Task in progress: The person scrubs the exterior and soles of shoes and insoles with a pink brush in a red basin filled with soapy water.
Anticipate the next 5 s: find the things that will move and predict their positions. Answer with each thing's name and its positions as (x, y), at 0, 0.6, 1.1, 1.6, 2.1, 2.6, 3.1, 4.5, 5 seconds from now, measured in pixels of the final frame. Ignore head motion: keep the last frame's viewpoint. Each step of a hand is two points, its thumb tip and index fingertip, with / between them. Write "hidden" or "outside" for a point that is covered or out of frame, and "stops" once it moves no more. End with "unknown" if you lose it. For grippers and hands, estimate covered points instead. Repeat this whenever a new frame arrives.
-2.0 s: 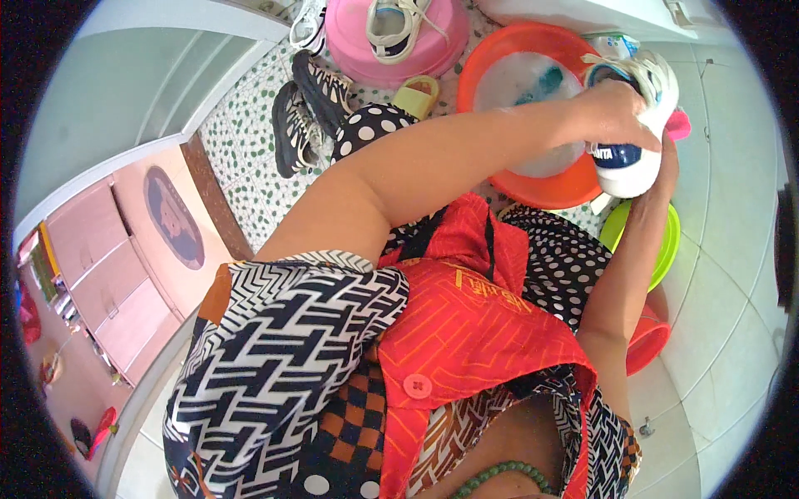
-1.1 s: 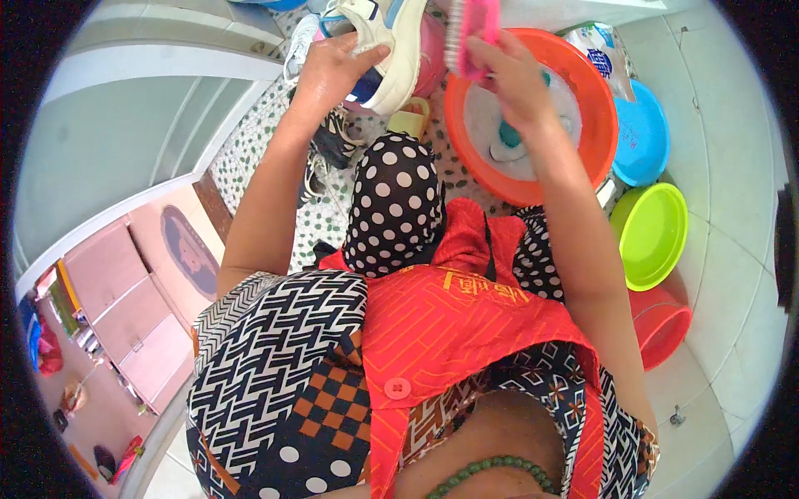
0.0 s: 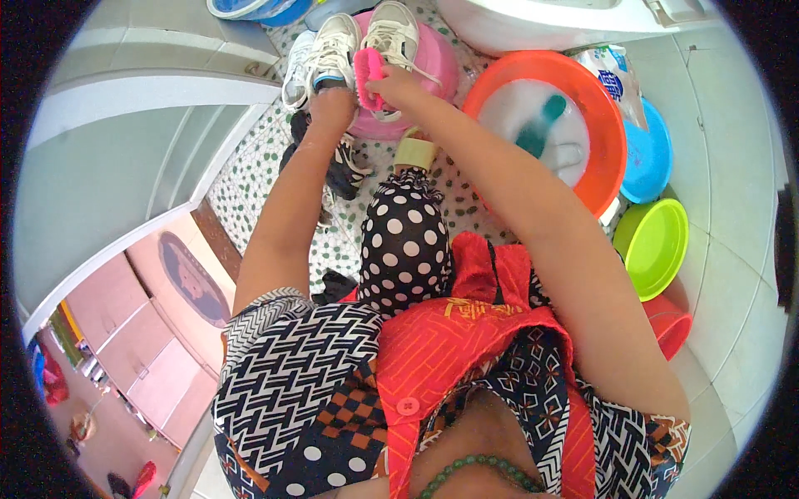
pink scrub brush: (368, 77) (587, 120) (563, 146) (562, 135) (542, 131) (535, 152) (549, 136) (553, 131) (542, 146)
gray insole with green underside: (541, 126) (541, 126) (547, 127) (530, 118) (537, 142) (531, 131) (543, 141) (543, 167) (535, 165)
left hand: (348, 103)/(345, 100) (536, 108)/(532, 104) (536, 166)/(542, 134) (518, 123)/(520, 123) (531, 137)/(543, 143) (519, 125)/(536, 141) (537, 134)/(548, 143) (543, 126)/(554, 145) (524, 113)/(545, 129)
right hand: (366, 88)/(368, 85) (585, 129)/(584, 121) (558, 153)/(568, 147) (553, 142)/(568, 131) (539, 131)/(548, 126) (533, 149)/(538, 142) (545, 134)/(552, 131) (548, 128)/(554, 126) (539, 142)/(545, 137)

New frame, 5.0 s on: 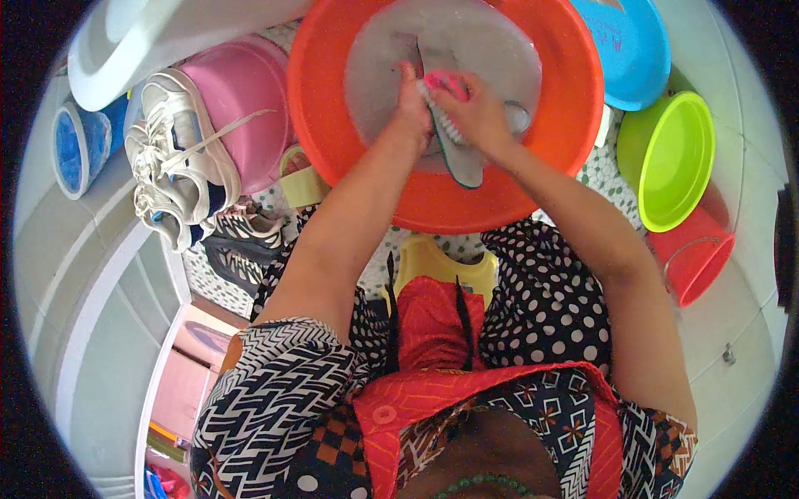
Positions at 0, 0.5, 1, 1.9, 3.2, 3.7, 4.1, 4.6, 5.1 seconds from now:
pink scrub brush: (446, 95) (468, 43) (436, 91) hidden (460, 28) (433, 128) (436, 52) (490, 27) (440, 91)
gray insole with green underside: (451, 125) (474, 133) (437, 128) (433, 138) (420, 130) (408, 119) (438, 121) (422, 115) (432, 119)
left hand: (396, 60)/(448, 59) (457, 63)/(489, 83) (394, 56)/(441, 57) (434, 73)/(454, 82) (411, 71)/(430, 79) (385, 59)/(423, 61) (423, 64)/(440, 68) (413, 72)/(445, 73) (403, 57)/(437, 64)
right hand: (436, 95)/(447, 77) (452, 42)/(471, 34) (428, 92)/(438, 75) (459, 27)/(466, 17) (451, 20)/(463, 5) (429, 136)/(435, 102) (426, 59)/(440, 38) (474, 35)/(493, 13) (429, 104)/(439, 74)

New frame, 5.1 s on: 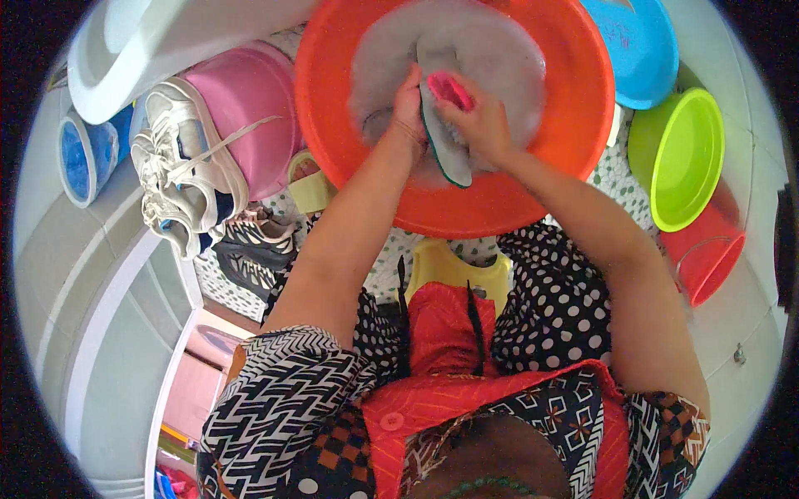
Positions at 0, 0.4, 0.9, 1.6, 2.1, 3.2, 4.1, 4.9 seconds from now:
pink scrub brush: (451, 92) (481, 31) (435, 121) (493, 29) (449, 42) (488, 48) (410, 100) (470, 16)
gray insole with green underside: (443, 121) (472, 127) (395, 97) (440, 71) (411, 31) (454, 120) (417, 83) (423, 100)
left hand: (411, 59)/(447, 65) (455, 77)/(484, 87) (377, 80)/(397, 76) (441, 76)/(435, 63) (381, 41)/(413, 32) (452, 79)/(480, 72) (419, 121)/(407, 113) (420, 115)/(421, 117)
right hand: (440, 106)/(449, 76) (460, 36)/(469, 12) (436, 129)/(438, 103) (478, 38)/(497, 31) (442, 43)/(441, 22) (475, 54)/(491, 37) (409, 116)/(405, 88) (457, 19)/outside

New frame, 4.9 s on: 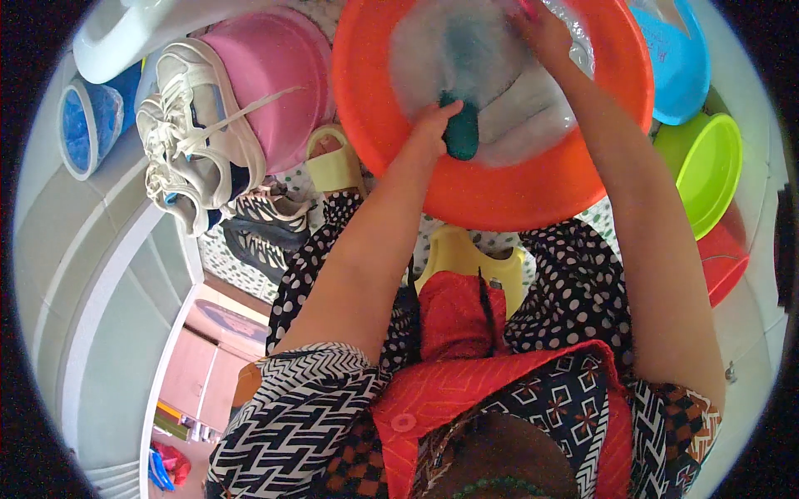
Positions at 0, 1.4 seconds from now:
pink scrub brush: (524, 7) (541, 141)
gray insole with green underside: (462, 85) (460, 41)
left hand: (458, 100)/(457, 102) (431, 38)/(468, 40)
right hand: (512, 8)/outside (535, 149)/(540, 128)

